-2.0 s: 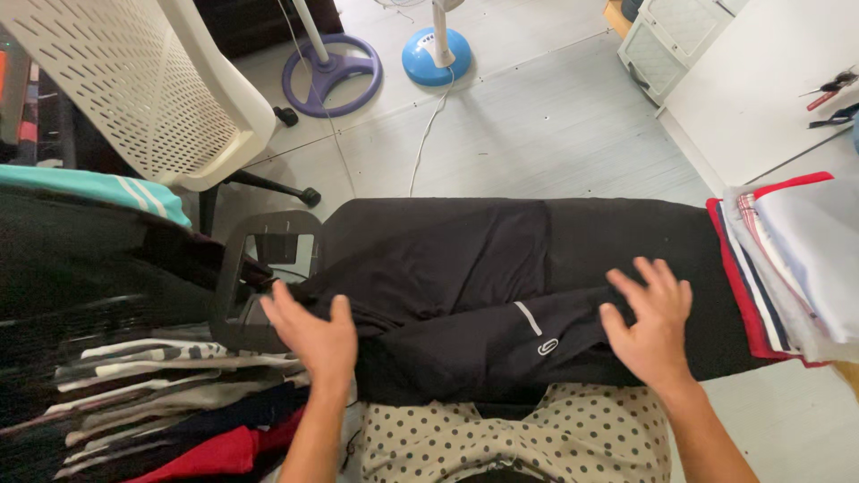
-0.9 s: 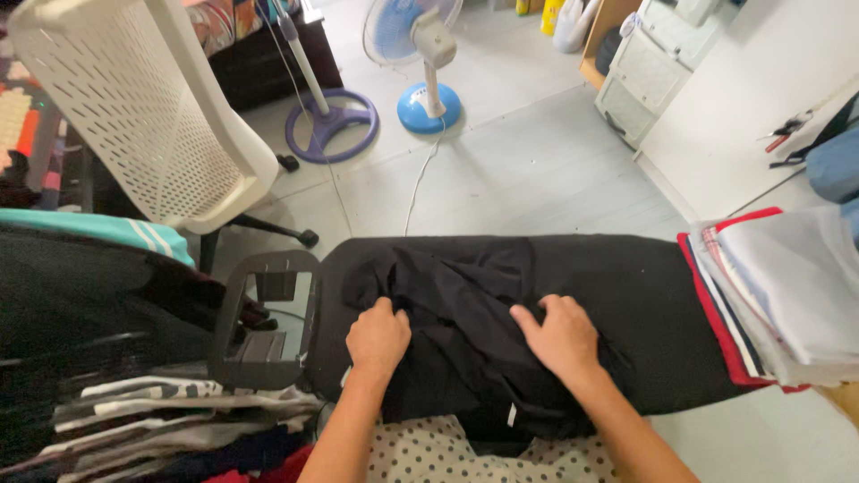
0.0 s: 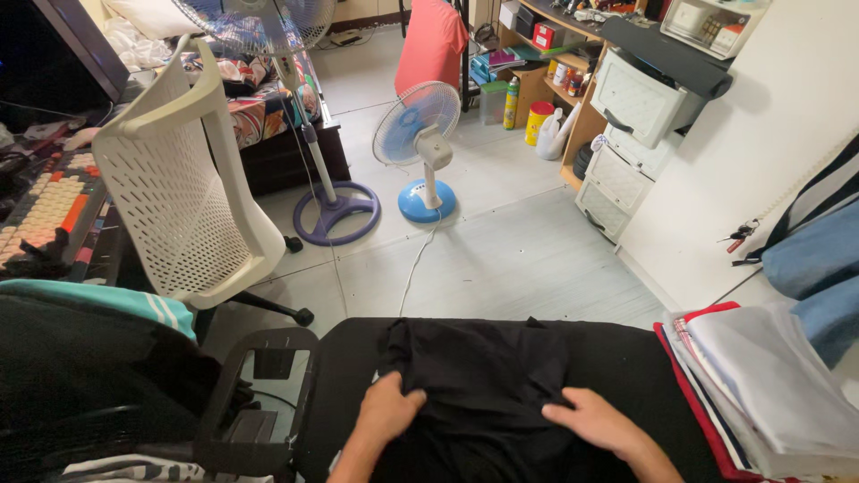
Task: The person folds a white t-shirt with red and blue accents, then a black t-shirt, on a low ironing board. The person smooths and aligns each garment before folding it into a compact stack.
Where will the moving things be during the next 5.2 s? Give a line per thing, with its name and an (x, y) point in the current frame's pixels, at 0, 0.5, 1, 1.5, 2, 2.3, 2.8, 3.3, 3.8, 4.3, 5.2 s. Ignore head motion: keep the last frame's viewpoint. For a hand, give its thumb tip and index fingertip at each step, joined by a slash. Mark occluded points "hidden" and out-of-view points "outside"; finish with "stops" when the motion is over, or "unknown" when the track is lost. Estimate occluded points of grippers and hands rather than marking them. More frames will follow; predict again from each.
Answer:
black t-shirt: (476, 392) (499, 398) (502, 396) (492, 396) (492, 396) (489, 394) (488, 380) (499, 333) (493, 409) (490, 413) (497, 411)
left hand: (425, 389)/(405, 387) (424, 394)/(417, 388) (363, 353)/(352, 350) (353, 378)/(356, 358) (349, 388)/(353, 370) (346, 373)/(344, 358) (359, 286)/(354, 274) (350, 354)/(337, 335) (357, 479)/(343, 461) (365, 377)/(360, 367) (364, 333)/(355, 320)
right hand: (547, 406)/(549, 406) (593, 373)/(575, 374) (640, 340)/(620, 343) (626, 382)/(617, 390) (634, 384)/(632, 401) (642, 378)/(647, 389) (616, 310)/(616, 317) (660, 358)/(656, 366) outside (626, 394)/(636, 387) (622, 337)/(634, 337)

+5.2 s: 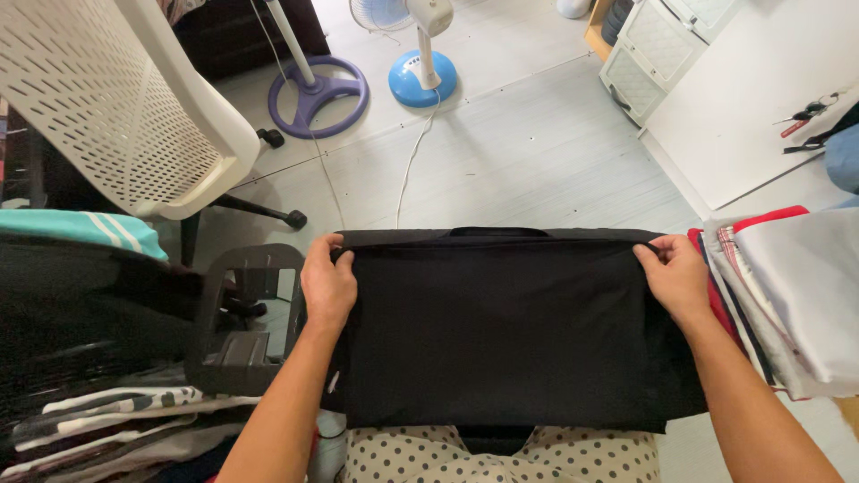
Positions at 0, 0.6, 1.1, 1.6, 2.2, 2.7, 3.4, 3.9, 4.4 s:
black t-shirt: (497, 329) (499, 325) (488, 324) (499, 328) (495, 327) (536, 279) (530, 272) (517, 279) (548, 287)
left hand: (349, 253)/(337, 238) (413, 259)/(404, 233) (450, 267)/(434, 231) (378, 395)/(340, 389) (363, 379)/(355, 378) (535, 321)/(529, 303) (533, 325)/(532, 309) (549, 364)/(525, 330) (558, 394)/(535, 350)
right hand: (640, 248)/(653, 247) (574, 262)/(592, 235) (516, 271)/(537, 232) (620, 380)/(664, 361) (629, 374)/(650, 363) (546, 337)/(539, 302) (538, 325)/(527, 289) (552, 293)/(557, 280) (591, 272)/(602, 255)

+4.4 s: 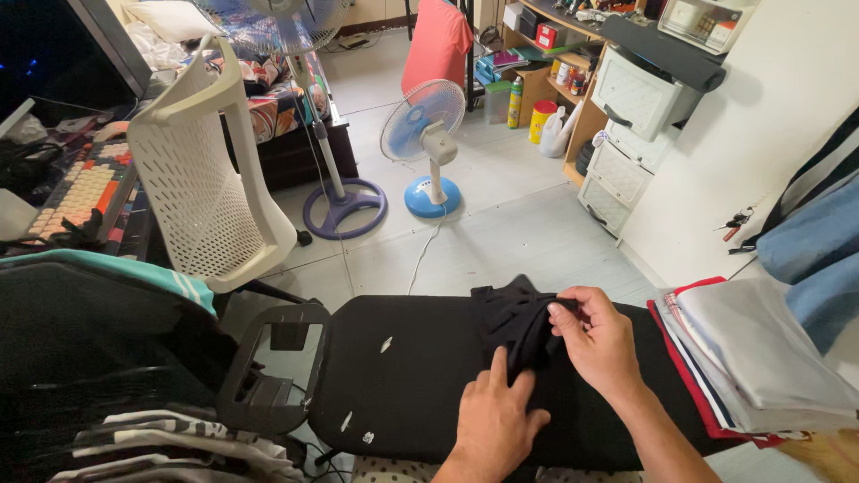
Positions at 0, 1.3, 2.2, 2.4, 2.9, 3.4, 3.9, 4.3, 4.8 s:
black t-shirt: (526, 325) (563, 345) (569, 352) (570, 353) (557, 360) (539, 359) (506, 323) (481, 369) (481, 374)
left hand: (541, 421)/(520, 383) (512, 387)/(523, 362) (511, 391)/(489, 395) (512, 399)/(503, 395) (490, 379)/(462, 383) (449, 338)/(437, 307) (430, 310)/(423, 298) (419, 438)/(423, 430) (424, 457)/(426, 440)
right hand: (555, 309)/(563, 298) (596, 300)/(606, 290) (613, 302)/(619, 294) (613, 304)/(620, 295) (617, 301)/(624, 293) (630, 311)/(629, 301) (590, 307)/(594, 294) (549, 436)/(549, 423) (550, 415)/(560, 401)

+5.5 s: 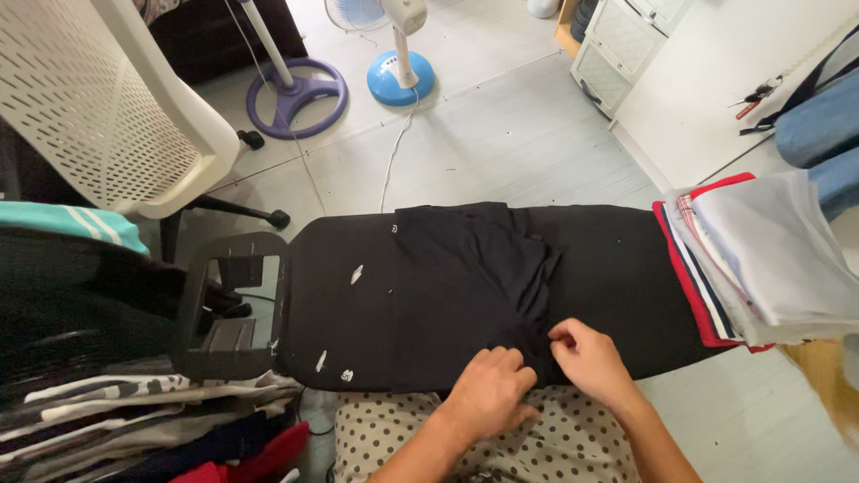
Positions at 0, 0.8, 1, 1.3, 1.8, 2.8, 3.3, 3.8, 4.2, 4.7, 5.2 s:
black t-shirt: (470, 293) (415, 300) (405, 294) (402, 278) (515, 307) (529, 313) (527, 327) (540, 291) (552, 284) (541, 281) (507, 201)
left hand: (529, 405)/(519, 388) (269, 340)/(274, 344) (264, 368)/(254, 366) (293, 360)/(274, 345) (301, 281)/(303, 282) (540, 273)/(530, 255) (544, 288)/(536, 276) (502, 319)/(479, 275) (472, 288)/(441, 291) (440, 274)/(440, 264) (396, 240)/(402, 216)
right hand: (557, 339)/(557, 332) (524, 391)/(516, 365) (535, 372)/(525, 357) (581, 307)/(574, 299) (693, 224)/(675, 222) (553, 275)/(518, 257) (527, 292)/(509, 269) (603, 249)/(576, 232) (636, 214)/(625, 189) (631, 216)/(631, 192) (611, 214)/(615, 191)

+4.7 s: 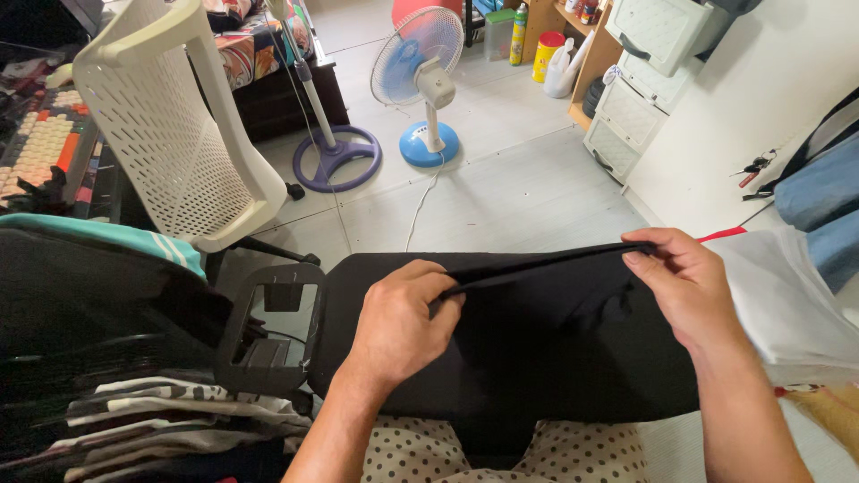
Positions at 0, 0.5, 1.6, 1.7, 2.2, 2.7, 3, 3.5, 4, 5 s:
black t-shirt: (544, 309) (515, 238) (482, 324) (479, 324) (477, 327) (480, 332) (478, 328) (466, 322) (472, 330) (465, 330)
left hand: (455, 293)/(456, 284) (419, 264)/(426, 244) (504, 338)/(498, 306) (503, 339)/(496, 307) (504, 339)/(497, 307) (538, 308)/(533, 275) (535, 303)/(528, 270) (430, 350)/(437, 324) (406, 405)/(425, 386) (405, 384)/(414, 369)
right hand: (628, 258)/(626, 238) (609, 255)/(611, 235) (543, 321)/(557, 318) (548, 322)/(562, 320) (559, 323)/(573, 323) (552, 331)/(561, 313) (547, 339)/(566, 309) (501, 348)/(498, 306) (554, 411)/(521, 380) (523, 423)/(512, 379)

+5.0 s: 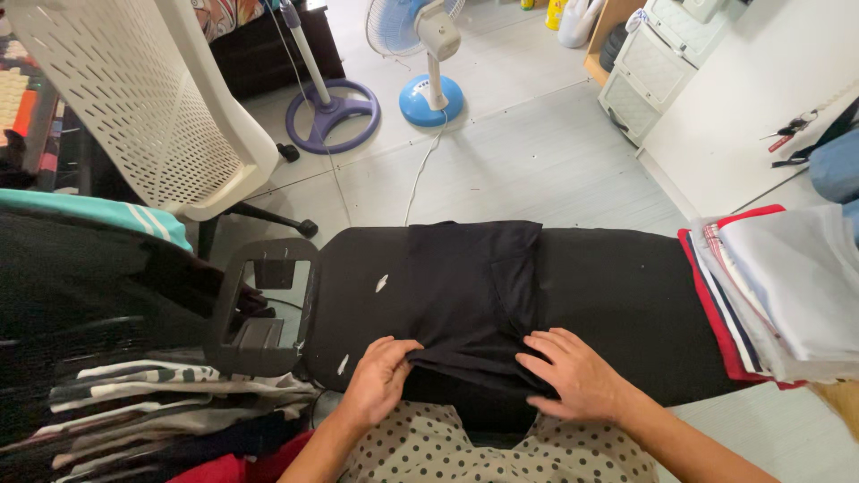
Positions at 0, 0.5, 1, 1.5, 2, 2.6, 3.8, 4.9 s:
black t-shirt: (472, 306) (479, 326) (478, 296) (478, 290) (487, 292) (479, 295) (830, 286) (823, 281)
left hand: (410, 361)/(419, 346) (412, 380)/(421, 366) (414, 275)/(408, 269) (433, 270)/(425, 247) (489, 293)/(477, 255) (436, 319)/(408, 316) (778, 213)/(765, 205) outside
right hand: (532, 400)/(521, 356) (555, 385)/(561, 379) (538, 262)/(541, 248) (520, 257)/(531, 233) (497, 292)/(504, 259) (523, 306)/(549, 296) (855, 347)/outside (793, 315)/(858, 306)

